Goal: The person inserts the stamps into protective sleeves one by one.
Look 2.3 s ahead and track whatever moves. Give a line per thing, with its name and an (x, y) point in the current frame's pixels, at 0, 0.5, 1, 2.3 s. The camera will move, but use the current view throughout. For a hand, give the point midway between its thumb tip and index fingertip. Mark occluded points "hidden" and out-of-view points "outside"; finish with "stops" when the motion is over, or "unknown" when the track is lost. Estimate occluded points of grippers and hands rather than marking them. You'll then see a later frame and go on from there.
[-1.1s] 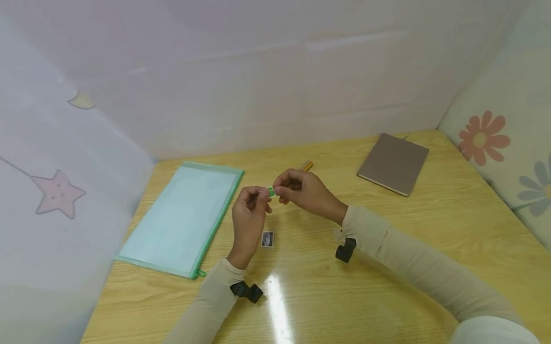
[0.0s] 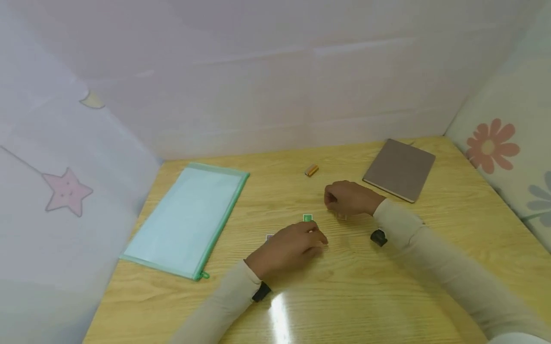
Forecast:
beige stamp: (343, 217) (339, 216) (338, 213) (309, 181)
left hand: (317, 249) (328, 255) (325, 251) (285, 188)
right hand: (320, 207) (327, 213) (329, 216) (305, 183)

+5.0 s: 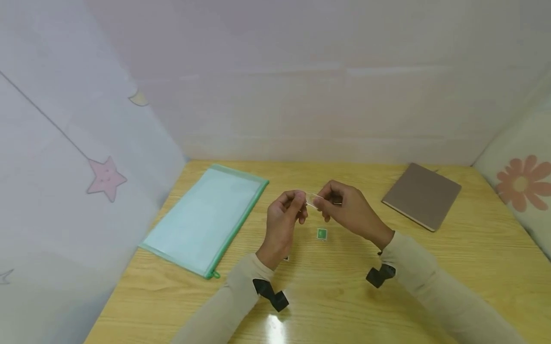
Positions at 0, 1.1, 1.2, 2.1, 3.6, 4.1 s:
beige stamp: (313, 200) (312, 200) (311, 200) (309, 198) (316, 206) (337, 215)
clear plastic stamp sleeve: (307, 198) (307, 198) (307, 198) (308, 198) (315, 206) (336, 216)
left hand: (297, 196) (296, 196) (296, 195) (296, 197) (311, 208) (309, 209)
right hand: (309, 202) (305, 200) (305, 200) (307, 202) (312, 201) (329, 209)

